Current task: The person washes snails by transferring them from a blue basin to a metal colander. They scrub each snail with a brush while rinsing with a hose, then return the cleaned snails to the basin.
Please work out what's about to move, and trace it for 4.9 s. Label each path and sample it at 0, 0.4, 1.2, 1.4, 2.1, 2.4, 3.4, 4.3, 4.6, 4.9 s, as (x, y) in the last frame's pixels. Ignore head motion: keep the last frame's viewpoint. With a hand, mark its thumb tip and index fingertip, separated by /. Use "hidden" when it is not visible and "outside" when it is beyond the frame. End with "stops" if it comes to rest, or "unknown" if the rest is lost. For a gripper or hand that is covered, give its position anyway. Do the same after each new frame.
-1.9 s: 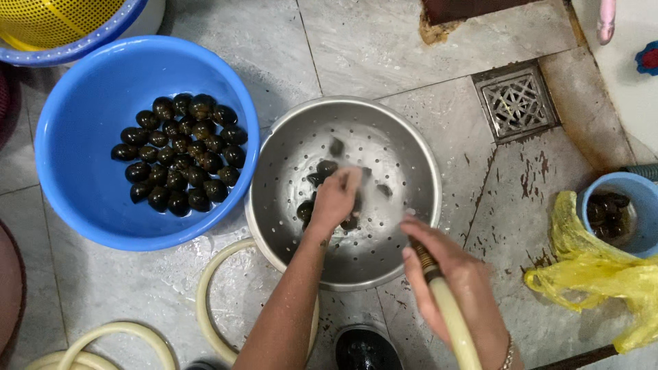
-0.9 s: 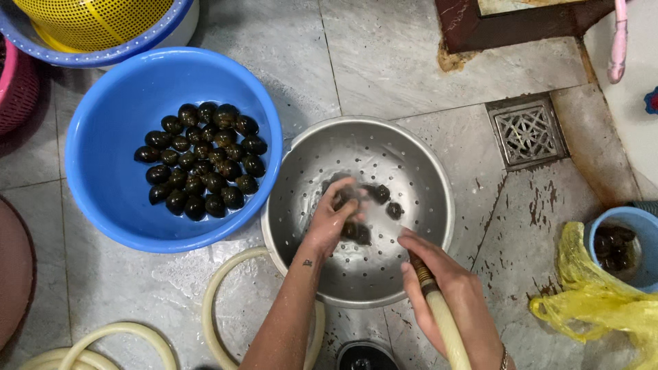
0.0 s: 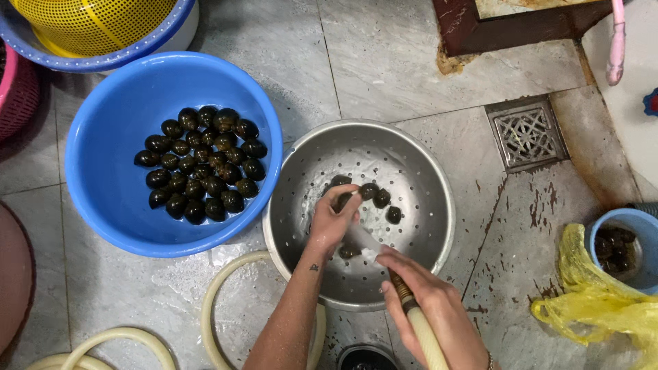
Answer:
left hand: (359, 196)/(359, 190) (355, 192)/(364, 185) (337, 192)/(344, 206) (335, 182)/(349, 199) (361, 203)/(351, 207) (355, 196)/(359, 180) (351, 209)/(357, 185) (350, 213)/(358, 202) (345, 199)/(359, 200) (348, 197)/(360, 194)
right hand: (382, 285)/(375, 258) (387, 279)/(380, 249) (388, 272)/(381, 243) (373, 285)/(366, 256) (379, 279)/(372, 250) (383, 279)/(378, 249) (392, 270)/(387, 246) (386, 271)/(379, 246) (379, 279)/(374, 250) (374, 284)/(368, 256)

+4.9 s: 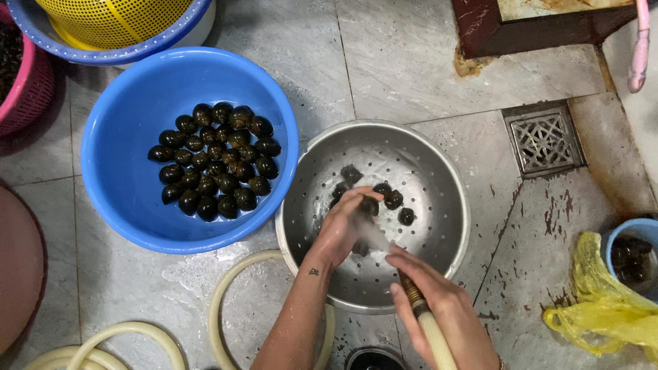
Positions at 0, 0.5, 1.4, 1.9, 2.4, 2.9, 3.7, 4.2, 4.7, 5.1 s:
cream hose with brass nozzle: (431, 326) (432, 316) (425, 324) (422, 326) (426, 328) (439, 321) (446, 324) (455, 305) (453, 290) (428, 280)
dark round snail: (367, 207) (355, 204) (351, 203) (346, 196) (358, 207) (326, 175) (358, 189) (225, 161) hidden hidden
left hand: (363, 198)/(374, 195) (354, 188)/(373, 197) (350, 189)/(365, 211) (369, 202)/(371, 193) (353, 189)/(373, 201) (349, 177)/(339, 167) (361, 183)/(363, 188) (244, 164)/(237, 151) (224, 186)/(219, 159) (233, 164)/(224, 140)
right hand: (391, 287)/(385, 258) (397, 278)/(390, 249) (389, 286)/(385, 257) (385, 288)/(378, 261) (388, 289)/(381, 260) (402, 281)/(395, 253) (404, 281)/(399, 251) (413, 269)/(407, 236) (419, 264)/(414, 235) (407, 267)/(401, 242)

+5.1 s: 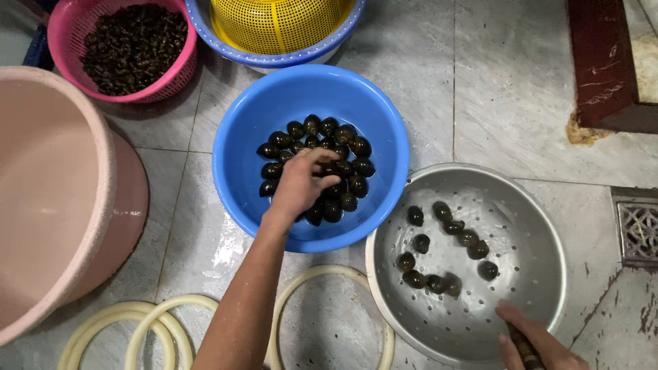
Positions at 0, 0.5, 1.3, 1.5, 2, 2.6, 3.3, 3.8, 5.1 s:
cream hose with brass nozzle: (527, 355) (530, 347) (542, 357) outside outside outside outside outside outside
dark round snail: hidden (267, 153) (262, 148) (368, 166) hidden hidden hidden hidden hidden
dark round snail: hidden hidden hidden hidden hidden (454, 253) (460, 260) (462, 264) (461, 241)
left hand: (340, 181)/(339, 158) (349, 161)/(323, 157) (263, 149)/(261, 147) (371, 176)/(386, 166) (468, 277)/(479, 236) (463, 274)/(479, 258) (477, 247)/(478, 227) (478, 240)/(477, 265) (478, 239)/(476, 240)
right hand: (503, 333)/(498, 304) (502, 337)/(499, 304) (520, 334)/(516, 305) (532, 331)/(530, 300) outside/(521, 329) (550, 358)/(546, 322) (532, 363)/(525, 326) stops

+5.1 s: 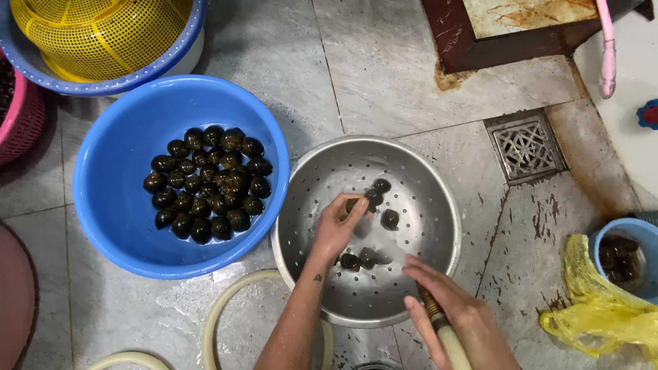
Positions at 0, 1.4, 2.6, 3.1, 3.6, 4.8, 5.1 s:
cream hose with brass nozzle: (449, 339) (436, 325) (438, 332) (432, 333) (426, 342) (456, 323) (438, 336)
dark round snail: (354, 207) (353, 213) (340, 216) (342, 218) (341, 202) stops
left hand: (365, 201)/(368, 202) (358, 204)/(368, 211) (361, 212)/(354, 218) (339, 196)/(362, 206) (345, 197)/(354, 229) (364, 198)/(370, 197) (351, 194)/(369, 219)
right hand: (408, 299)/(399, 269) (392, 286)/(384, 257) (394, 293)/(387, 260) (390, 294)/(383, 263) (384, 301)/(376, 270) (415, 285)/(410, 253) (391, 298)/(388, 267)

